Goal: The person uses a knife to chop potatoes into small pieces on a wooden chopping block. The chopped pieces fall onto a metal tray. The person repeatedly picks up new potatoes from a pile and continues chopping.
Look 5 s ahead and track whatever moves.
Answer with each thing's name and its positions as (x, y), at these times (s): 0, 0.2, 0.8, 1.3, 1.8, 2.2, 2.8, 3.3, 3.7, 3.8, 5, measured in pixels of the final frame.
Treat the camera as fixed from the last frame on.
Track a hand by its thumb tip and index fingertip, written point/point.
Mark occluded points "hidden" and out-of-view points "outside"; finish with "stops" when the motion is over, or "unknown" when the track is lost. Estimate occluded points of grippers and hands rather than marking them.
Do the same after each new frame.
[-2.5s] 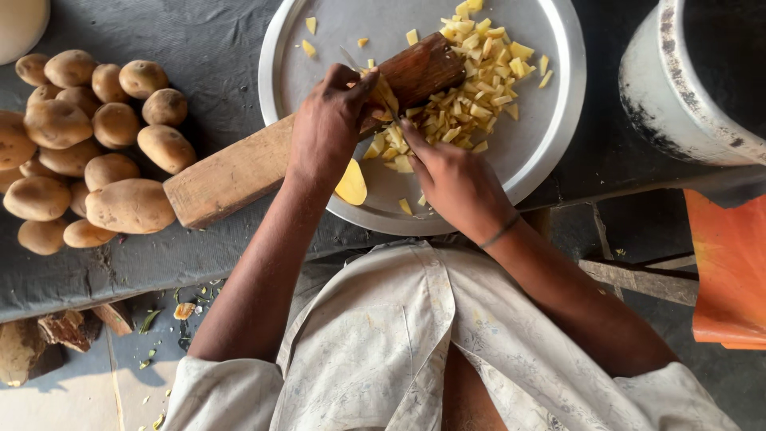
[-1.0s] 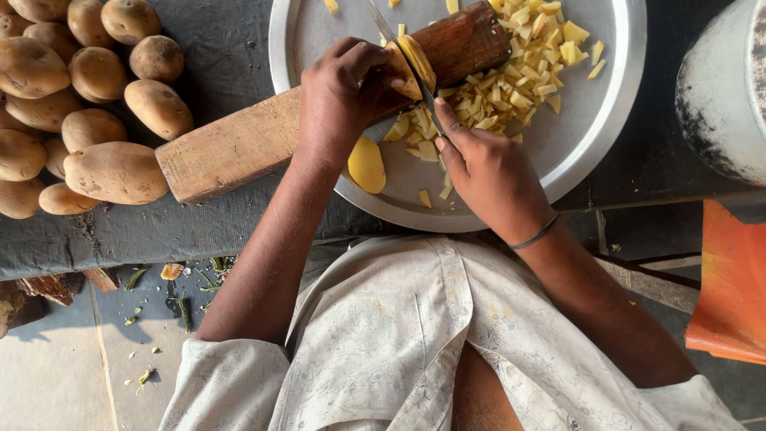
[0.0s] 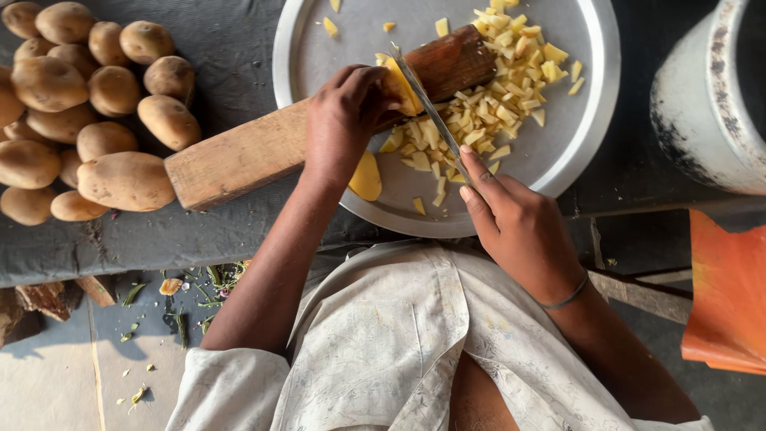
kitchen knife: (440, 126) (427, 121) (410, 112) (438, 151) (498, 148) (460, 127) (449, 119) (440, 106) (445, 105) (445, 107) (420, 100)
left hand: (392, 101)/(381, 71) (390, 102)/(383, 74) (395, 102)/(383, 73) (397, 110)/(398, 64) (401, 112)/(424, 63) (398, 119)/(397, 70) (395, 103)/(394, 81) (391, 97)/(392, 80) (392, 101)/(392, 74) (393, 102)/(392, 74) (392, 105)/(383, 76)
right hand: (466, 195)/(465, 144) (455, 190)/(452, 138) (425, 159)/(420, 112) (468, 216)/(465, 169) (520, 229)/(527, 183) (478, 189)/(486, 141) (475, 185)/(477, 139) (457, 156)/(453, 107) (461, 157)/(454, 114) (458, 156)/(452, 114) (443, 151)/(436, 107)

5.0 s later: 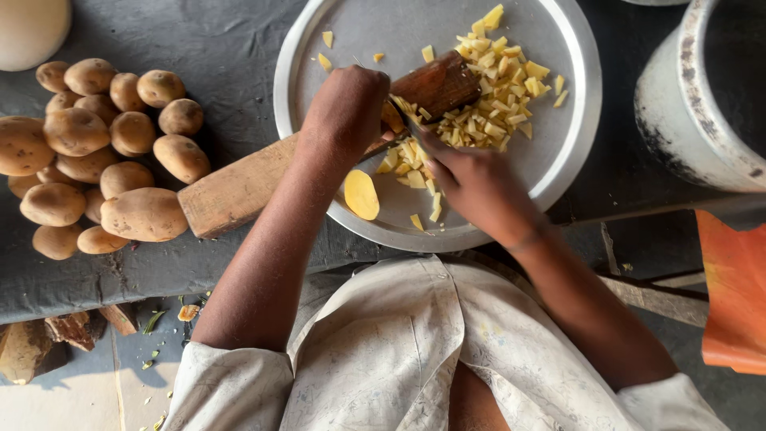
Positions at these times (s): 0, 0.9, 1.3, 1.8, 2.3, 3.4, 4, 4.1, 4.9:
kitchen knife: (409, 125) (399, 132) (477, 108) (451, 117) (442, 131) (427, 121) (410, 111) (429, 121) (426, 122)
partly sliced potato half: (391, 117) (385, 118) (380, 120) (399, 101) (406, 105) (403, 100) (396, 96) (396, 102) (397, 104)
left hand: (386, 130)/(375, 104) (387, 127)/(374, 107) (393, 140)/(378, 104) (408, 120)/(395, 91) (402, 110)/(391, 97) (398, 107)/(386, 94) (400, 106)/(389, 95) (398, 109)/(392, 96) (389, 103)/(383, 100)
right hand: (434, 171)/(425, 130) (421, 175)/(415, 130) (489, 166)/(492, 129) (478, 182)/(476, 139) (476, 187)/(466, 146) (446, 166)/(434, 124) (433, 154)/(422, 112) (447, 164)/(436, 123) (455, 175)/(444, 137)

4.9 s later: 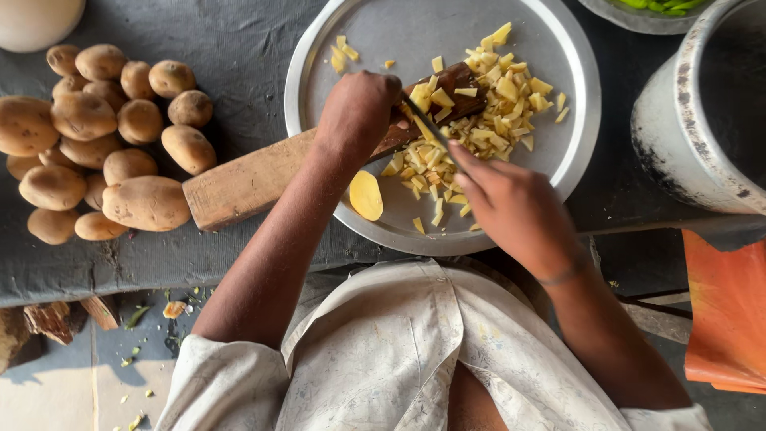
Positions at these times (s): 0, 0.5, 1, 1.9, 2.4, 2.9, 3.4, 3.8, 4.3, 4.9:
kitchen knife: (433, 129) (418, 124) (413, 127) (430, 123) (483, 116) (482, 142) (538, 122) (513, 161) (515, 115) (532, 119)
round metal tray: (443, 105) (443, 105) (443, 105) (443, 105) (443, 105) (443, 105) (442, 107) (432, 133) (441, 117) (431, 128)
left hand: (397, 109)/(391, 106) (401, 115)/(389, 106) (402, 119)/(385, 104) (387, 118)/(380, 114) (386, 193)/(360, 169) (393, 226)/(364, 179) (391, 234)/(346, 163) (368, 245)/(325, 178) (371, 255)/(335, 188) (171, 257)/(137, 187)
right hand: (458, 182)/(450, 145) (436, 167)/(430, 128) (428, 159)/(419, 122) (461, 180)/(455, 143) (501, 168)/(504, 132) (512, 198)/(503, 171) (529, 176)/(550, 163) (518, 230)/(534, 219) (504, 135)/(527, 121) (536, 184)/(546, 171)

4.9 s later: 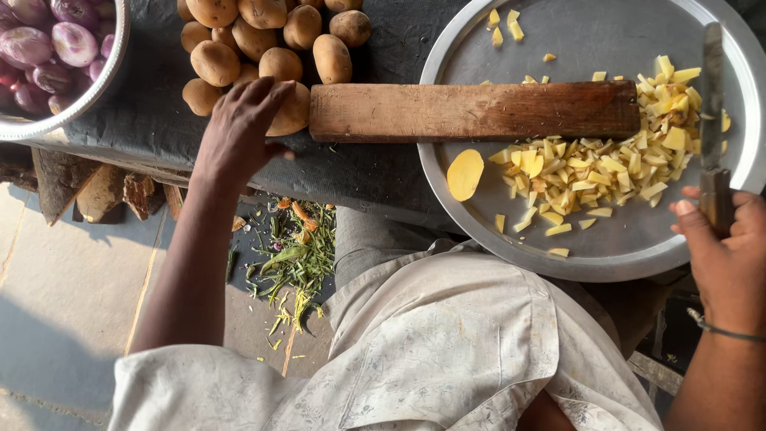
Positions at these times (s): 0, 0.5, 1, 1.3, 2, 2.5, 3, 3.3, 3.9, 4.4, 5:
kitchen knife: (712, 132) (696, 170) (619, 176) (642, 136) (694, 47) (711, 81) (707, 113) (676, 143) (629, 147) (614, 144) (598, 154)
potato half with yellow cut face: (464, 175) (464, 175) (464, 175) (464, 175) (464, 175) (467, 165) (556, 107) (529, 103) (565, 103) stops
large whole potato: (278, 109) (285, 38) (432, 19) stops
round metal tray: (596, 108) (608, 118) (608, 118) (608, 118) (606, 117) (600, 112) stops
left hand: (290, 158)/(290, 81) (302, 81)/(289, 3) (452, 43)/outside (471, 182)/(452, 138) (495, 197)/(483, 141) (496, 184)/(491, 130) (584, 139)/(574, 87) (537, 130)/(537, 79) (564, 127)/(574, 81) (561, 128)/(567, 84) (563, 130)/(592, 84)
right hand: (686, 203)/(703, 194) (665, 248)/(675, 241) (623, 254)/(645, 220) (584, 229)/(597, 185) (679, 116)/(712, 93) (696, 152)/(704, 145) (679, 185)/(690, 185) (663, 214)/(681, 202) (630, 223)/(649, 181) (613, 213)/(631, 167) (596, 221)/(615, 177)

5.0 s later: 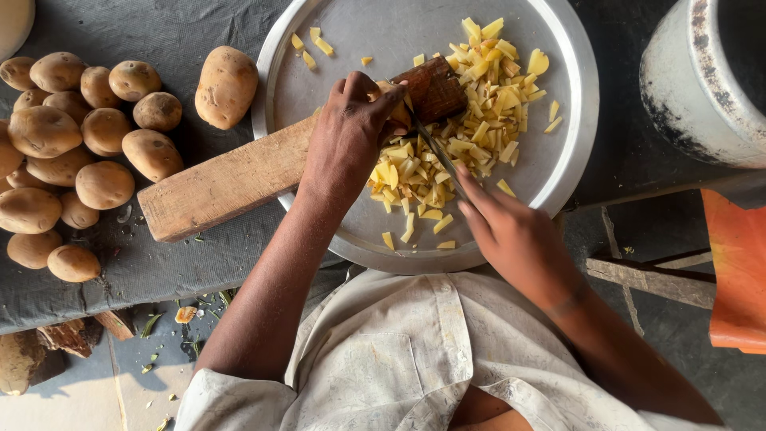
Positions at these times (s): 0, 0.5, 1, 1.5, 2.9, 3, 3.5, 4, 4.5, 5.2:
kitchen knife: (436, 148) (446, 140) (427, 135) (422, 139) (409, 128) (408, 128) (436, 168) (437, 151) (416, 137) (405, 133)
left hand: (403, 132)/(405, 83) (398, 126)/(380, 90) (398, 126)/(381, 94) (401, 131)/(403, 81) (391, 124)/(379, 97) (392, 125)/(381, 87) (390, 126)/(390, 87) (390, 123)/(374, 104) (387, 126)/(377, 107) (377, 133)/(390, 89)
right hand: (462, 210)/(459, 164) (481, 214)/(477, 169) (452, 201)/(447, 151) (444, 195)/(437, 149) (429, 181)/(422, 134) (426, 174)/(418, 129) (472, 236)/(466, 189) (471, 218)/(466, 171) (453, 207)/(445, 160) (424, 180)/(417, 135)

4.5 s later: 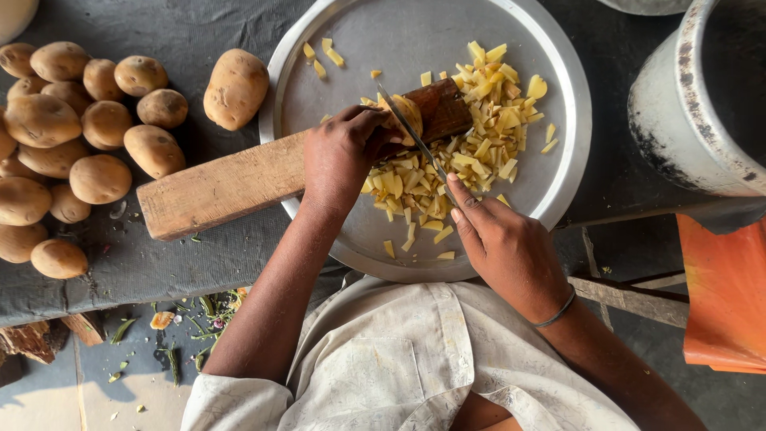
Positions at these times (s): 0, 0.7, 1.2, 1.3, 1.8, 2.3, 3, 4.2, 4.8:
kitchen knife: (425, 150) (412, 145) (472, 209) (489, 200) (487, 170) (452, 160) (445, 145) (427, 139) (438, 146)
left hand: (395, 138)/(386, 119) (383, 144)/(400, 103) (390, 147)/(396, 100) (392, 149)/(397, 93) (399, 148)/(410, 105) (401, 148)/(396, 102) (395, 138)/(387, 123) (398, 135)/(384, 110) (397, 135)/(380, 108)
right hand: (457, 219)/(452, 173) (428, 192)/(424, 148) (508, 275)/(504, 232) (521, 272)/(523, 229) (508, 243)/(514, 199) (465, 215)/(471, 166) (475, 205)/(468, 159) (449, 187)/(439, 141) (451, 189)/(439, 143)

